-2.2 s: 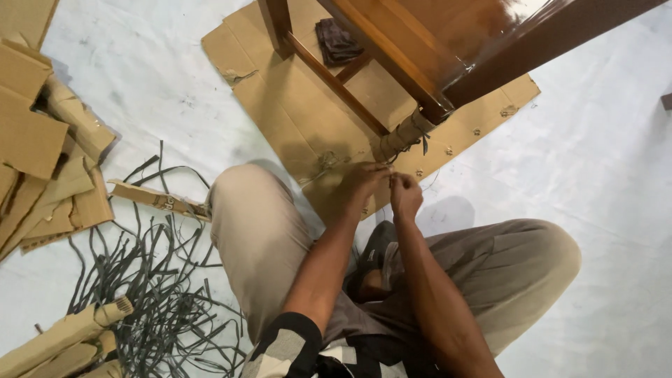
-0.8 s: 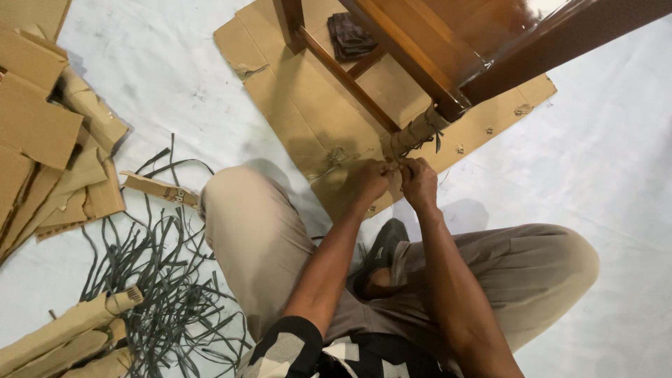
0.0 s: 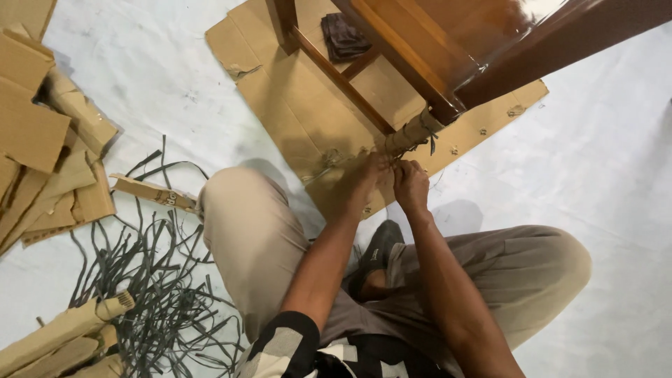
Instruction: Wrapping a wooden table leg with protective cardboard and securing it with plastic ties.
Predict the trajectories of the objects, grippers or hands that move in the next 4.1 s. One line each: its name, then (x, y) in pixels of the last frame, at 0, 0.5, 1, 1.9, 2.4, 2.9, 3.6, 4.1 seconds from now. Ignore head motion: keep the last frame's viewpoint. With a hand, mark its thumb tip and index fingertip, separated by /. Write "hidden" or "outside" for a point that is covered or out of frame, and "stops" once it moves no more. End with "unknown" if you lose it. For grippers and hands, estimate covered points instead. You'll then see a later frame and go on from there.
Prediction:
left hand: (376, 157)/(386, 159) (391, 163)/(389, 158) (386, 169)/(389, 166) (382, 162)/(380, 161) (380, 160)/(376, 164) (380, 167)/(378, 166) (386, 163)/(384, 162) (393, 161)/(387, 158)
right hand: (396, 167)/(396, 168) (399, 167)/(397, 167) (395, 173)/(394, 170) (411, 163)/(417, 166) (412, 161)/(417, 165) (399, 166)/(398, 163) (392, 163)/(391, 159) (396, 163)/(395, 162)

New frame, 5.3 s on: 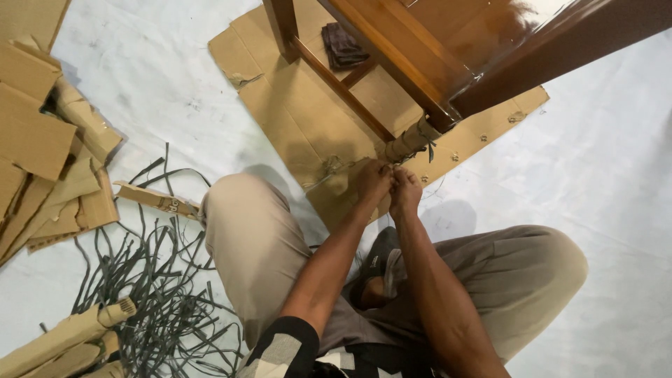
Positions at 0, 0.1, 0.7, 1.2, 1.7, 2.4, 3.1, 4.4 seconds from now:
right hand: (397, 168)/(401, 170) (397, 167)/(399, 169) (396, 169)/(393, 167) (396, 171)/(393, 167) (394, 171)/(391, 170) (396, 174)/(395, 171) (399, 179)/(397, 185) (378, 198)/(379, 197)

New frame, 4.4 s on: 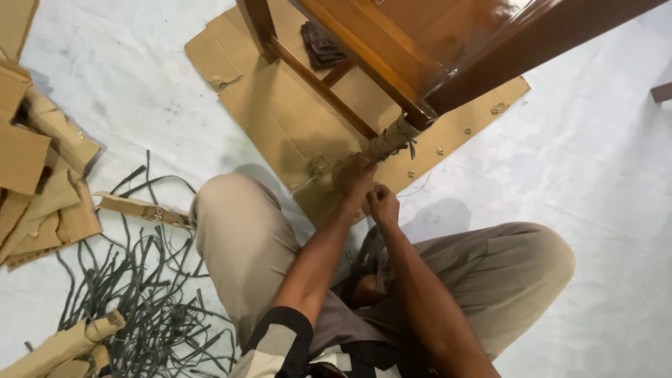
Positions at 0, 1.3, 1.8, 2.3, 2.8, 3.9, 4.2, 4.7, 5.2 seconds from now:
long black tie strap: (380, 162) (380, 138) stops
bunch of black tie straps: (139, 309) (139, 309) (139, 309) (139, 309) (139, 309) (107, 331) (102, 333) (118, 313) (121, 298)
left hand: (374, 162)/(368, 161) (294, 202)/(296, 196) (241, 235)/(246, 234) (190, 267)/(180, 265) (215, 247)/(209, 238) (195, 294)/(170, 304) (200, 260)/(193, 258) (214, 241)/(214, 240) (215, 230)/(208, 232)
right hand: (371, 193)/(372, 192) (317, 207)/(319, 206) (276, 225)/(281, 224) (255, 234)/(259, 230) (258, 233)/(264, 226) (249, 239)/(255, 236) (256, 235)/(262, 232) (258, 229)/(265, 228) (261, 227)/(268, 225)

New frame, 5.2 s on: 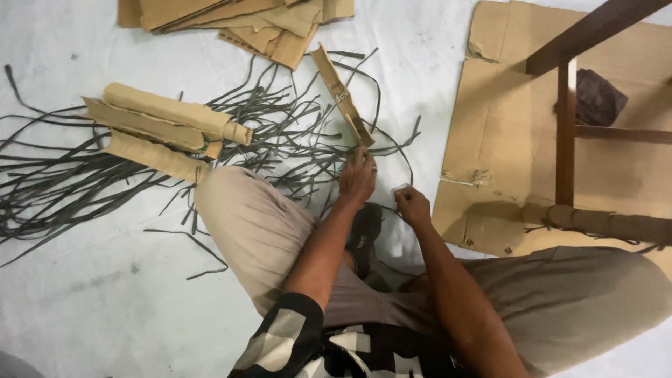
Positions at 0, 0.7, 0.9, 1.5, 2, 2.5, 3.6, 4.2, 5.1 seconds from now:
short black tie strap: (357, 153) (427, 165) (435, 180) (517, 199) (476, 196) (496, 223) (536, 224) (526, 230) (526, 242)
left hand: (374, 164)/(370, 161) (414, 180)/(417, 171) (417, 190)/(423, 186) (378, 178)/(374, 178) (477, 198)/(472, 197) (487, 202)/(488, 202) (538, 221)/(536, 221) (520, 214)/(508, 216) (519, 253)/(517, 250)
right hand: (396, 194)/(397, 198) (427, 188)/(425, 191) (440, 179)/(435, 179) (526, 196)/(511, 192) (479, 207)/(475, 210) (506, 242)/(501, 250) (561, 234)/(561, 237) (544, 249)/(548, 255) (512, 263)/(505, 263)

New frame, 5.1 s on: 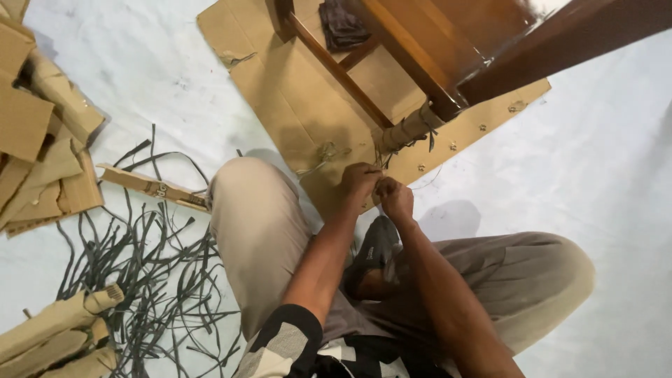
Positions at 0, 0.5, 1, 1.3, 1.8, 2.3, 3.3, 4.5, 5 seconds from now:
left hand: (382, 175)/(380, 173) (383, 179)/(381, 174) (381, 186)/(384, 182) (378, 181)/(380, 178) (381, 168)/(384, 173) (380, 171)/(381, 170) (364, 161)/(362, 161) (385, 185)/(386, 181) (374, 184)/(383, 180)
right hand: (382, 189)/(378, 193) (394, 175)/(393, 175) (391, 173)/(394, 176) (389, 178)/(391, 179) (388, 177)/(389, 178) (394, 173)/(393, 175) (409, 169)/(413, 169) (385, 185)/(385, 188) (393, 169)/(392, 173)

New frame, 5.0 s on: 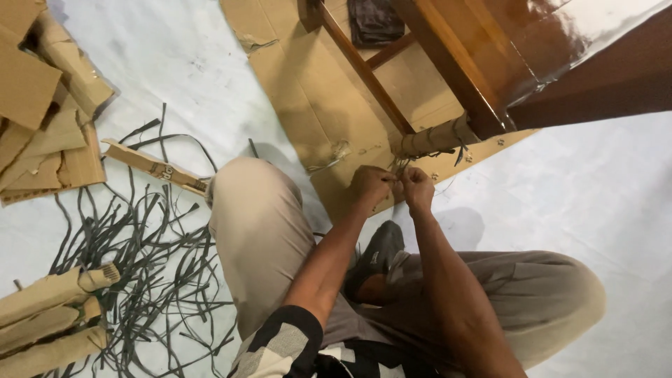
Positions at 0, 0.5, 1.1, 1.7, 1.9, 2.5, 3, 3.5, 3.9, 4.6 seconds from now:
short black tie strap: (400, 167) (398, 167) (395, 164) (398, 162) (399, 160) (398, 161) (402, 158) (404, 159) (405, 160) (413, 175)
left hand: (386, 185)/(395, 181) (383, 178)/(388, 174) (390, 162)/(392, 163) (396, 162)/(393, 161) (395, 165)/(395, 161) (389, 160)/(390, 158) (390, 156)/(390, 156) (390, 155)/(388, 155) (389, 170)/(392, 164) (378, 195)/(381, 188)
right hand: (404, 171)/(402, 175) (400, 175)/(400, 175) (396, 171)/(398, 172) (400, 167)/(399, 167) (398, 169)/(397, 169) (400, 171)/(400, 171) (410, 162)/(417, 160) (407, 164)/(416, 162) (425, 159)/(421, 162) (418, 176)/(430, 167)

